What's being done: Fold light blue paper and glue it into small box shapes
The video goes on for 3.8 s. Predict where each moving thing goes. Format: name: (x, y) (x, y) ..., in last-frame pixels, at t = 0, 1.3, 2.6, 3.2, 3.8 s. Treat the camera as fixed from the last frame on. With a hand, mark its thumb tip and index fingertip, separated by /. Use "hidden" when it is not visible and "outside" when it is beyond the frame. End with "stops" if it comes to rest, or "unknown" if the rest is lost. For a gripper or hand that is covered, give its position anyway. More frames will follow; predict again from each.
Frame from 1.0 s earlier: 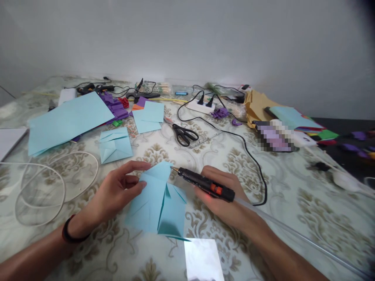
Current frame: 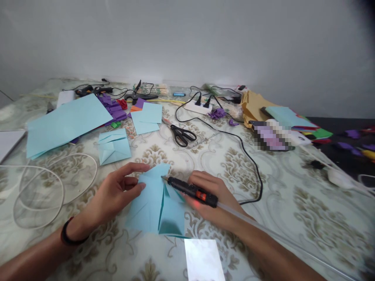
folded light blue paper box: (156, 204) (169, 230) (175, 243) (165, 216) (163, 218)
black and orange hot glue gun: (191, 190) (198, 168) stops
left hand: (145, 183)/(149, 169) (156, 205)/(163, 187) (158, 197)/(158, 179) (161, 205)/(166, 207) (165, 213)/(164, 213)
right hand: (185, 192)/(196, 199) (185, 196)/(168, 190) (166, 204)/(175, 205) (169, 201)/(169, 194) (165, 203)/(166, 200)

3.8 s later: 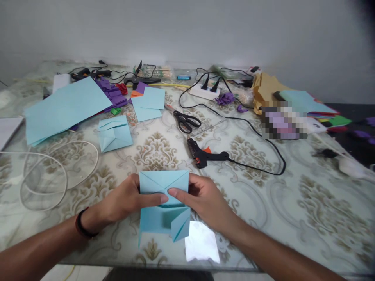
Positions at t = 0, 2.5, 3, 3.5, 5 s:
folded light blue paper box: (165, 204) (151, 181) (151, 180) (153, 184) (155, 206)
left hand: (167, 198)/(166, 198) (156, 179)/(148, 182) (157, 177)/(145, 181) (157, 178)/(152, 176) unknown

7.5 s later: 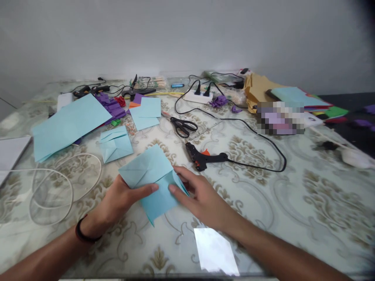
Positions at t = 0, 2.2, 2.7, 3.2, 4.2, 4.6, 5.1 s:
folded light blue paper box: (154, 182) (162, 200) (162, 201) (157, 203) (161, 212) stops
black and orange hot glue gun: (201, 158) (201, 158) (201, 158) (201, 158) (215, 157) (201, 182) (195, 185)
left hand: (157, 183)/(154, 166) (158, 179)/(150, 189) (158, 180)/(151, 189) (155, 179)/(148, 189) (156, 182)/(143, 197) (157, 182)/(153, 196) (157, 184)/(156, 193)

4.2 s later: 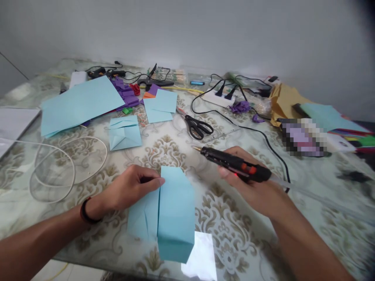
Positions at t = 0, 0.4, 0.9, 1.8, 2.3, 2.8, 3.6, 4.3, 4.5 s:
folded light blue paper box: (164, 212) (164, 211) (163, 211) (163, 211) (162, 208) (162, 202) (160, 191) (159, 188) (160, 193)
black and orange hot glue gun: (234, 165) (213, 189) (206, 191) (207, 191) (212, 189) (219, 185) (223, 184) stops
left hand: (163, 180)/(147, 192) (164, 179)/(157, 193) (164, 182)/(160, 190) (164, 182)/(159, 191) (162, 179)/(159, 188) (160, 174)/(155, 183) (156, 165)/(151, 175) (154, 162)/(149, 172) (156, 165)/(150, 176)
right hand: (218, 167)/(219, 169) (194, 185)/(202, 191) (190, 189)/(198, 196) (192, 188)/(203, 197) (195, 186)/(208, 195) (199, 180)/(211, 192) (202, 178)/(210, 190) stops

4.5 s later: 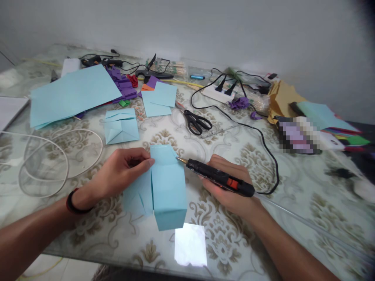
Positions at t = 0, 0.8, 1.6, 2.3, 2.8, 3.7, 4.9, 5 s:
folded light blue paper box: (158, 187) (158, 195) (159, 190) (166, 196) (172, 203) (156, 228) (161, 220) (161, 223)
black and orange hot glue gun: (219, 177) (218, 179) (231, 168) (210, 158) stops
left hand: (154, 160)/(147, 170) (156, 166)/(152, 176) (154, 162)/(147, 174) (160, 166)/(149, 177) (164, 181)/(163, 180) (166, 192)/(165, 184) (166, 197)/(157, 199) (166, 199)/(152, 202)
right hand: (199, 173)/(211, 185) (198, 176)/(213, 187) (205, 167)/(215, 174) (206, 169)/(197, 163) (193, 176)/(190, 169) (181, 192)/(177, 192) (165, 193)/(176, 197) (165, 193)/(177, 200)

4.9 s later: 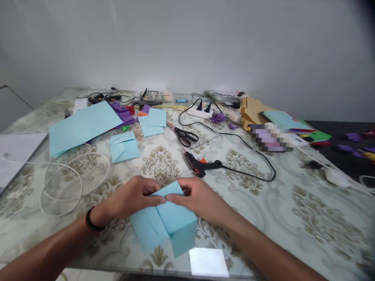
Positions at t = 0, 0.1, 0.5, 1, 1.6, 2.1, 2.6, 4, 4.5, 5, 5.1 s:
folded light blue paper box: (165, 219) (165, 221) (165, 227) (165, 227) (167, 219) (165, 217) (168, 212) (163, 191) (163, 192) (162, 200) (165, 201)
left hand: (167, 199)/(160, 203) (167, 202)/(156, 206) (167, 210)/(152, 212) (165, 212)/(149, 212) (167, 196)/(150, 207) (167, 206)/(154, 212) (167, 201)/(159, 210) (164, 185)/(157, 194) (164, 187)/(156, 195) (165, 194)/(157, 202) (165, 195)/(158, 202)
right hand: (165, 196)/(175, 199) (165, 195)/(176, 202) (167, 195)/(182, 206) (170, 189)/(186, 203) (167, 197)/(178, 208) (167, 198)/(176, 207) (169, 197)/(171, 202) unknown

